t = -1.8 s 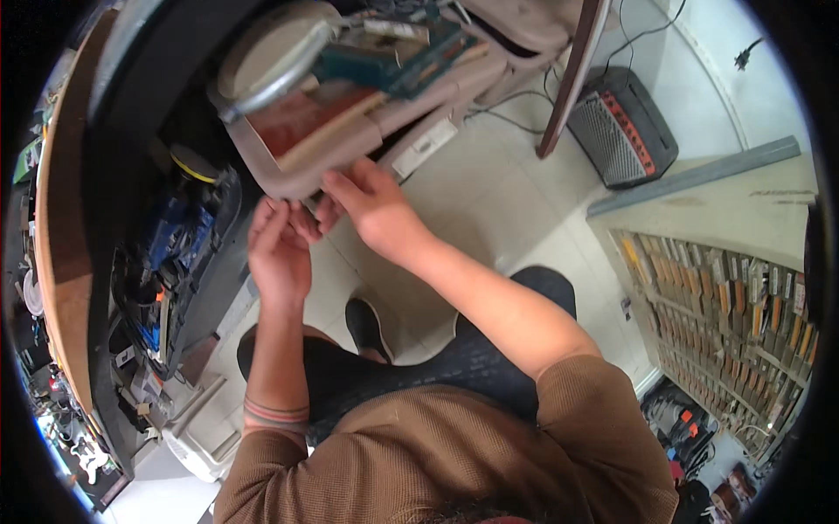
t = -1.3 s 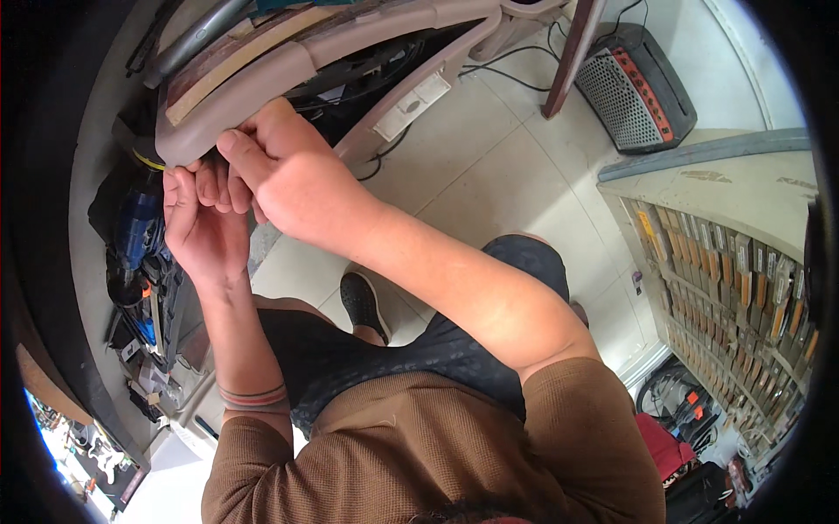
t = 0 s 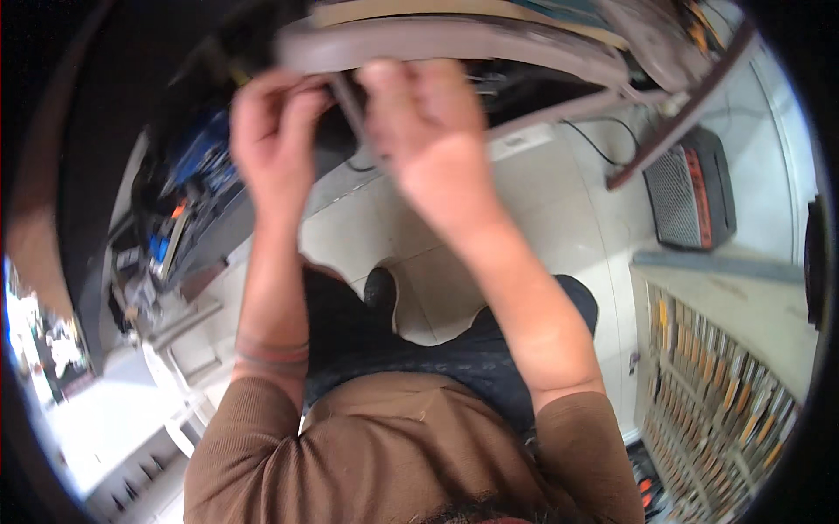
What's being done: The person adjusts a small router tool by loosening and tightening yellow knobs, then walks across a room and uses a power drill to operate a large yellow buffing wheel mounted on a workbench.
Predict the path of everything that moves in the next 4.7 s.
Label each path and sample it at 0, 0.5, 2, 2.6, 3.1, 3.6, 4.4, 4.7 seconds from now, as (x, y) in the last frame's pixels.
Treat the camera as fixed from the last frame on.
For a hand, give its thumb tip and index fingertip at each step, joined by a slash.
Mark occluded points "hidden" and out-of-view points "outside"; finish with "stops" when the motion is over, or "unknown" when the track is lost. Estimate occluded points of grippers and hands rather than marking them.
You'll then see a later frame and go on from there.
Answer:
pinkish plastic storage box lid: (452, 33) outside (533, 0) (550, 50) (486, 63) (501, 76) (509, 67) (509, 67)
left hand: (306, 88)/(297, 75) (317, 4)/(308, 5) outside (407, 54)/(370, 19) (351, 202)/(329, 174) (94, 364)/(104, 363) (159, 355)/(154, 335) (274, 341)/(266, 311)
right hand: (375, 64)/(373, 83) (426, 8)/(407, 39) (563, 137)/(576, 88) (519, 58)/(465, 62) (525, 121)/(478, 143) (496, 131)/(480, 160) (487, 142)/(478, 175) (500, 136)/(487, 156)

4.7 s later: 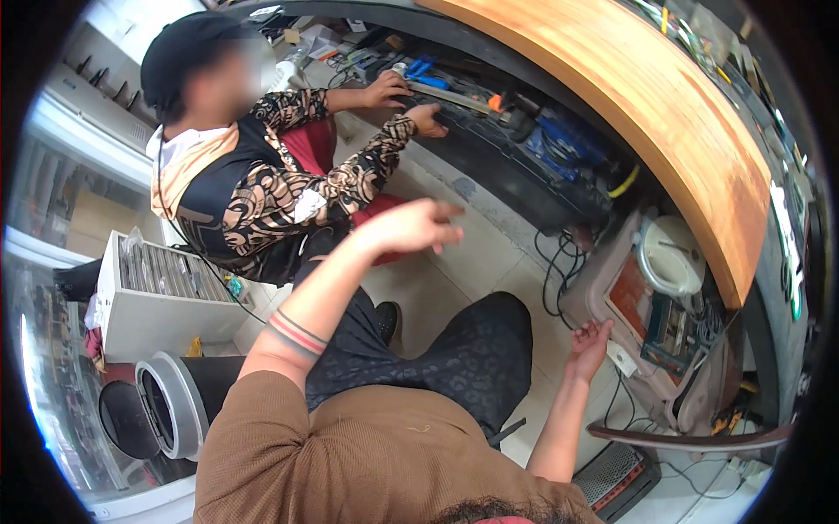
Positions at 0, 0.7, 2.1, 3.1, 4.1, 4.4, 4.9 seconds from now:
left hand: (460, 235)/(459, 214) (453, 301)/(459, 281) (450, 306)/(463, 278) (466, 312)/(485, 273) (485, 297)/(510, 263) (484, 295)/(506, 271) (495, 292)/(510, 277)

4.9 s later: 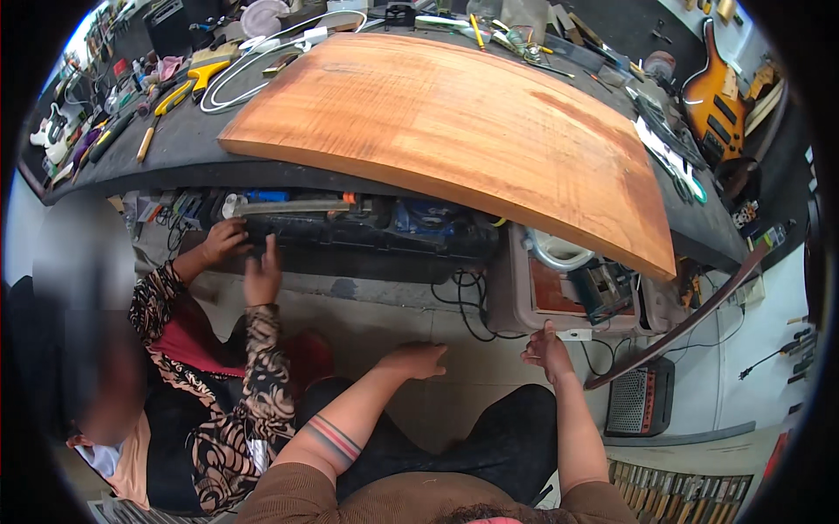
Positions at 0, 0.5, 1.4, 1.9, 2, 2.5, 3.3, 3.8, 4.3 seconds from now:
left hand: (442, 370)/(442, 347) (469, 373)/(465, 358) (367, 247)/(371, 223) (361, 132)/(352, 96) (359, 135)/(348, 104) (358, 139)/(337, 121) (359, 143)/(335, 119) (360, 137)/(343, 103) (357, 138)/(340, 103)
right hand: (551, 320)/(533, 339) (542, 335)/(532, 347) (733, 419)/(714, 395) (509, 136)/(486, 98) (508, 139)/(484, 103) (512, 140)/(487, 108) stops

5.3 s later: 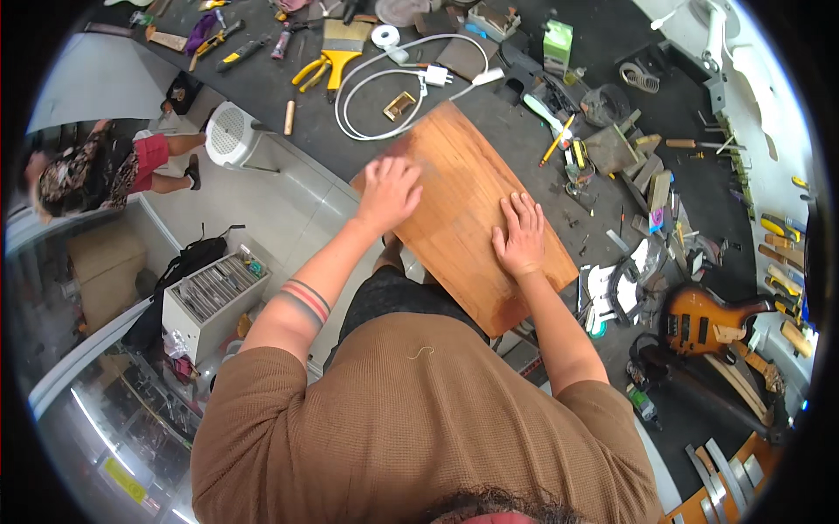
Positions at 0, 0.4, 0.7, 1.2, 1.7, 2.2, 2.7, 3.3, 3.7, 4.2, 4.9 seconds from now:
left hand: (417, 192)/(419, 171) (374, 248)/(376, 231) (331, 253)/(331, 238) (253, 286)/(251, 275) (241, 288)/(240, 282) (196, 258)/(197, 255) (204, 256)/(205, 254) (212, 244)/(212, 241) (229, 256)/(231, 254) (223, 256)/(225, 256) (220, 251)/(224, 251)
right hand: (499, 228)/(506, 200) (504, 226)/(511, 199) (478, 231)/(476, 206) (351, 215)/(352, 204) (276, 188)/(291, 193) (257, 103)/(264, 98) (274, 98)/(283, 92) stops

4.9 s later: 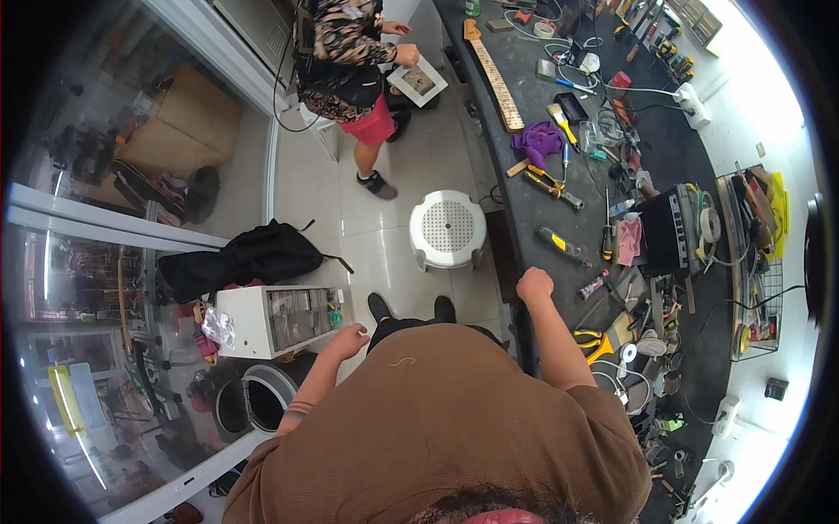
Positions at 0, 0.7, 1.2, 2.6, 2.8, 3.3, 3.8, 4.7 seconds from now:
grey trim router with yellow knobs, base plate and cord: (416, 84) (416, 84) (423, 207) (360, 422) (363, 408) (384, 426) (389, 451) (395, 452)
left hand: (368, 339)/(364, 333) (307, 312)/(302, 300) (279, 292)/(285, 282) (349, 500)/(373, 480) (350, 482)/(366, 456) (363, 497)/(374, 475) (357, 512)/(374, 503) outside
right hand: (527, 281)/(530, 279) (438, 171)/(439, 186) (425, 173)/(415, 174) (426, 508)/(429, 489) outside outside unknown

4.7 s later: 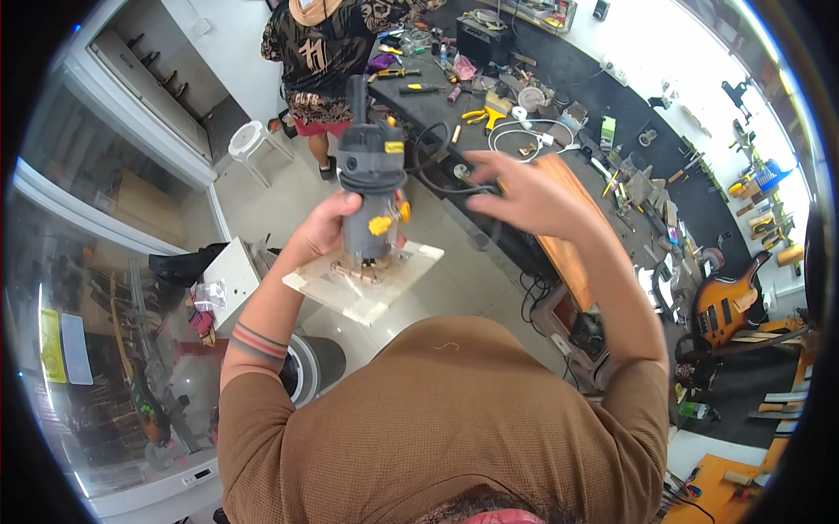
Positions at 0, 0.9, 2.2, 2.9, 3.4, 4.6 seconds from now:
grey trim router with yellow knobs, base plate and cord: (370, 203) (365, 279) (315, 263) (318, 236) (309, 195) (209, 185)
left hand: (349, 192)/(398, 186) (364, 308)/(370, 283) (325, 278)/(324, 262) (317, 254)/(329, 226) (313, 188)/(309, 181) (180, 169)/(197, 157)
right hand: (476, 202)/(473, 157) (385, 242)/(379, 235) (543, 99)/(529, 115) (721, 118)/(708, 117) (644, 113)/(639, 100) (675, 142)/(680, 131)

